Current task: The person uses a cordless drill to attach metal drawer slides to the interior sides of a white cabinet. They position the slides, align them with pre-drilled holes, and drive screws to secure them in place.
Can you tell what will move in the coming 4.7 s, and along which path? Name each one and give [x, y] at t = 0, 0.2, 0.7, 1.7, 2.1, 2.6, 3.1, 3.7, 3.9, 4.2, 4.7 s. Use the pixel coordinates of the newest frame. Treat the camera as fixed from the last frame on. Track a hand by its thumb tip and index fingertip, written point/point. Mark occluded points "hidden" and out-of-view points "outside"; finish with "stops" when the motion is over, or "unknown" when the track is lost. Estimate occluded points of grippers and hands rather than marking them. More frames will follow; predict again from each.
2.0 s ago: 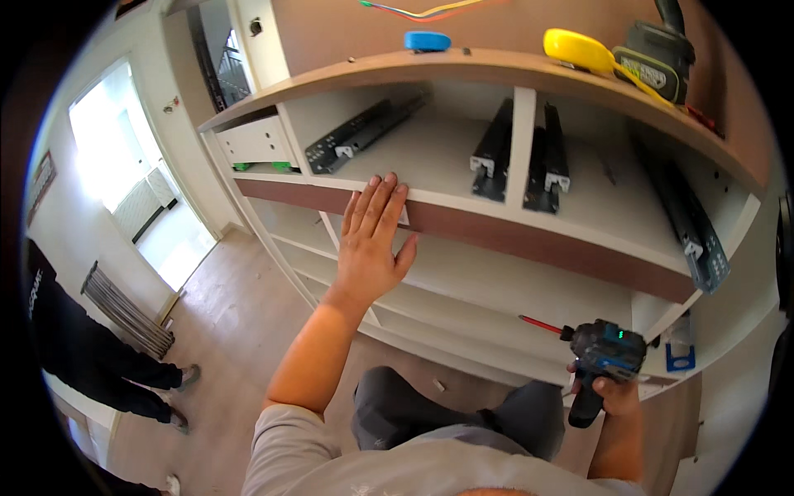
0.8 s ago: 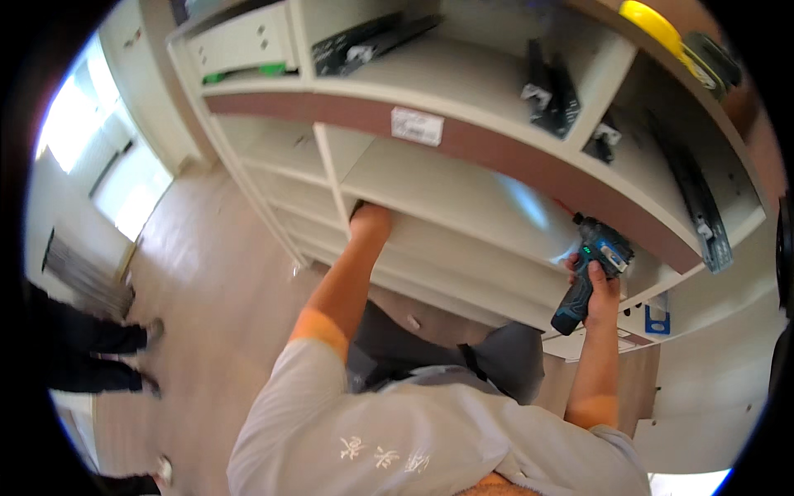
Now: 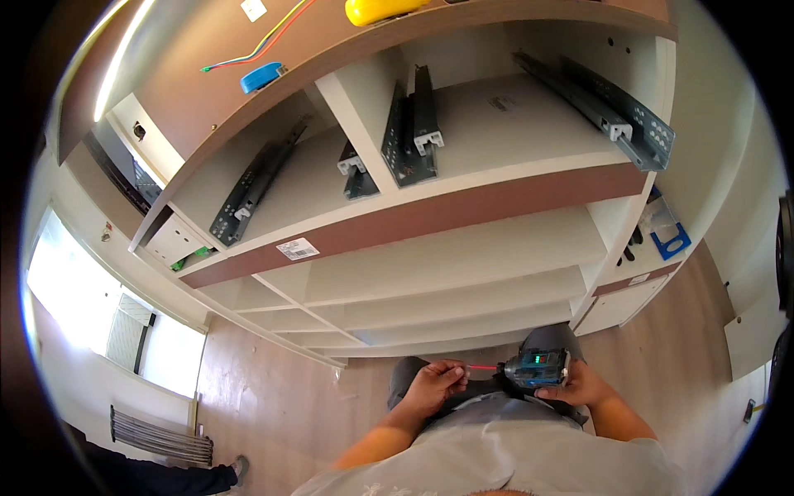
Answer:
blue and black cordless drill: [537, 370] [535, 372] [542, 365] [497, 380] [403, 389] [403, 365] [501, 221] [539, 184] [537, 178] [546, 176] [544, 178]
dark metal drawer slide: [605, 112] [605, 112] [605, 112] [605, 112] [600, 106] [593, 96] [594, 95] [600, 95] stops
small screw: [464, 367] [472, 364] [476, 361] [552, 280] [446, 296] [509, 263] [615, 133] [622, 118] [626, 111] [627, 114] [623, 118]
left hand: [457, 368]/[463, 368] [471, 365]/[477, 365] [471, 358]/[476, 358] [503, 404]/[515, 371] [433, 407]/[427, 369] [420, 397]/[443, 335] [473, 218]/[528, 207] [526, 146]/[570, 159] [524, 141]/[569, 156] stops
right hand: [538, 393]/[533, 371] [536, 395]/[532, 377] [543, 390]/[540, 380] [594, 364]/[603, 320] [660, 140]/[663, 99] [633, 121]/[645, 102] [630, 121]/[636, 112] stops

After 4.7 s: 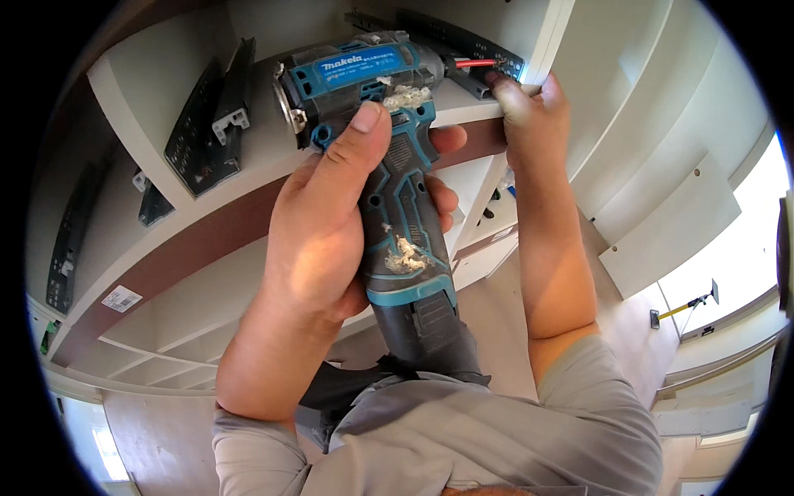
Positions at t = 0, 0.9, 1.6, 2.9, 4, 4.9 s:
blue and black cordless drill: [382, 146] [390, 140] [392, 140] [400, 143] [320, 343] [426, 327]
dark metal drawer slide: [462, 47] [459, 44] [458, 44] [462, 47] [441, 54] [441, 54]
left hand: [354, 94]/[420, 110] [366, 88]/[423, 102] [370, 88]/[428, 106] [396, 82]/[449, 123] [368, 378]/[357, 327] [243, 353]/[240, 344]
right hand: [494, 76]/[503, 70] [492, 78]/[503, 71] [491, 77]/[502, 70] [493, 75]/[504, 67] [489, 253]/[485, 232] [427, 357]/[411, 333]

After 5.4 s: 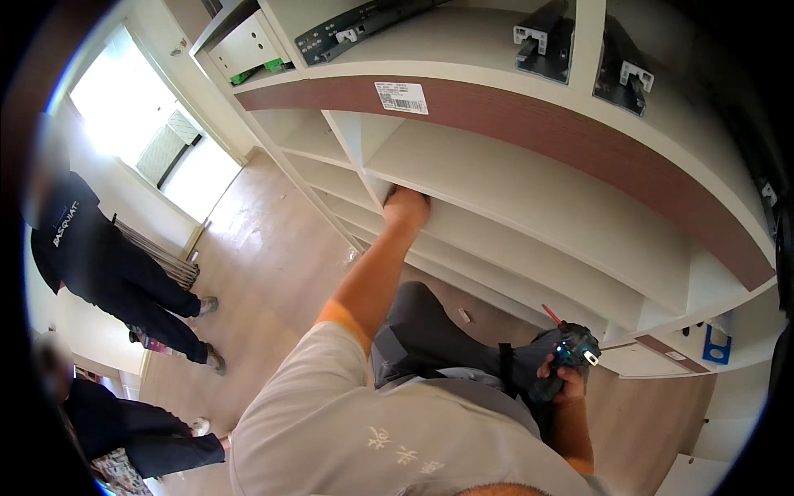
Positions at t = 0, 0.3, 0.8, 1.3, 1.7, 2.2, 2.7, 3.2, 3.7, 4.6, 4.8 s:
blue and black cordless drill: [571, 353] [568, 354] [574, 365] [547, 372] [549, 371] [568, 375] [582, 388] [577, 391] [602, 384] [739, 192] [739, 191]
small screw: hidden hidden hidden [490, 326] [495, 323] [512, 324] [534, 336] [522, 337] [546, 330] [674, 53] [660, 56]
left hand: [423, 194]/[417, 182] [420, 193]/[415, 178] [452, 244]/[455, 243] [486, 317]/[492, 323] [489, 315]/[494, 321] [505, 321]/[512, 324] [526, 287]/[529, 280] [529, 196]/[525, 187] [489, 204]/[472, 161] [555, 78]/[541, 57] [557, 78]/[541, 53]
right hand: [561, 373]/[558, 347] [555, 373]/[551, 350] [552, 385]/[561, 355] [534, 394]/[543, 364] [537, 392]/[545, 366] [548, 396]/[555, 368] [554, 405]/[565, 377] [555, 411]/[564, 381] [579, 397]/[588, 368] [776, 202]/[709, 161] [776, 191]/[709, 161]

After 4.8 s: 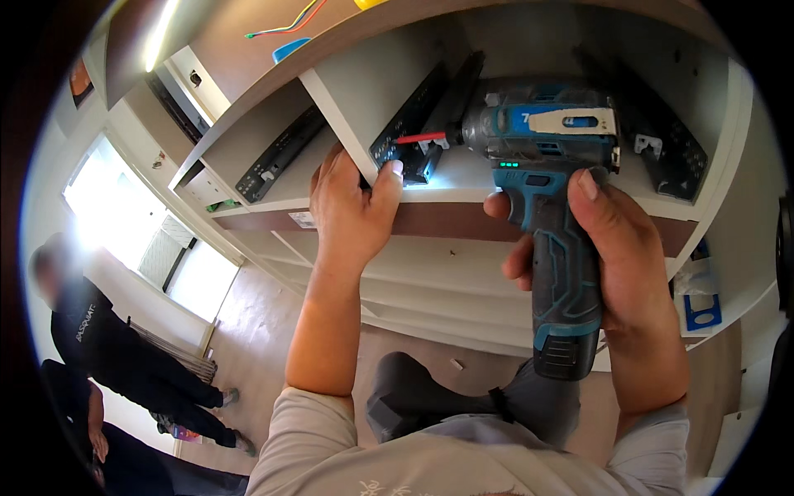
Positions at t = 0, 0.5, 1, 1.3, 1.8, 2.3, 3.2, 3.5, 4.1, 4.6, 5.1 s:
blue and black cordless drill: [552, 186] [545, 187] [550, 189] [554, 186] [570, 189] [568, 190] [554, 190] [556, 185] [553, 193] [557, 198] [557, 191]
small screw: [391, 141] [384, 142] [387, 143] [389, 142] [408, 133] [399, 137] [402, 137] [400, 137] [392, 138] stops
right hand: [594, 153]/[522, 173] [571, 167]/[513, 181] [579, 160]/[520, 184] [585, 155]/[524, 181] [610, 151]/[535, 173] [608, 155]/[533, 173] [593, 148]/[517, 176] [594, 149]/[521, 173] [588, 158]/[516, 177] [594, 149]/[522, 168] [580, 152]/[525, 171]

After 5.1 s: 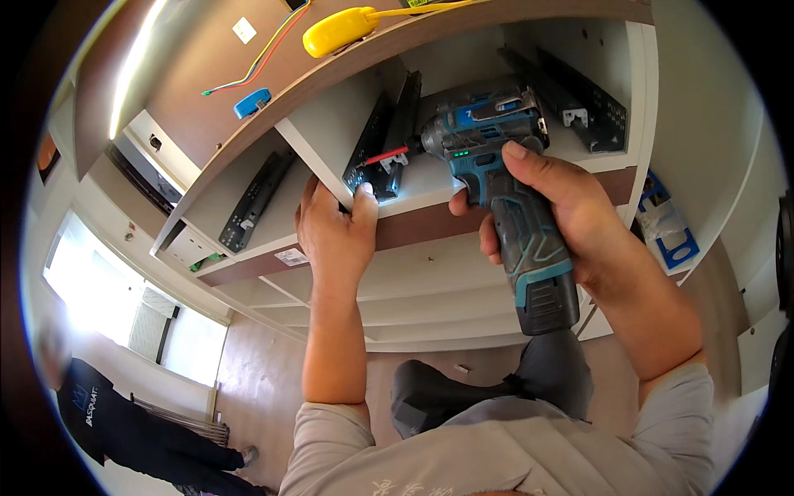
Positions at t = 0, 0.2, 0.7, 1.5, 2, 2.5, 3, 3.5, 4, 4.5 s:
blue and black cordless drill: [502, 176] [504, 176] [502, 172] [506, 168] [497, 175] [586, 270] [583, 384] [578, 370] stops
small brass screw: [431, 258] [431, 258] [431, 258] [431, 258] [431, 258] [431, 258] [466, 308] [494, 346] [503, 353] [501, 352]
left hand: [362, 193]/[349, 176] [363, 191]/[351, 175] [362, 194]/[350, 175] [366, 194]/[350, 173] [369, 192]/[353, 175] [367, 248]/[344, 224] [427, 261]/[422, 252] [482, 337]/[484, 338] [496, 343]/[497, 351] [492, 342]/[496, 349]
right hand: [512, 140]/[474, 168] [513, 136]/[473, 168] [509, 135]/[468, 168] [519, 128]/[475, 165] [505, 137]/[465, 174] [617, 297]/[561, 260] [590, 406]/[580, 378] [576, 396]/[571, 367] [581, 396]/[573, 370] [576, 396]/[573, 363]

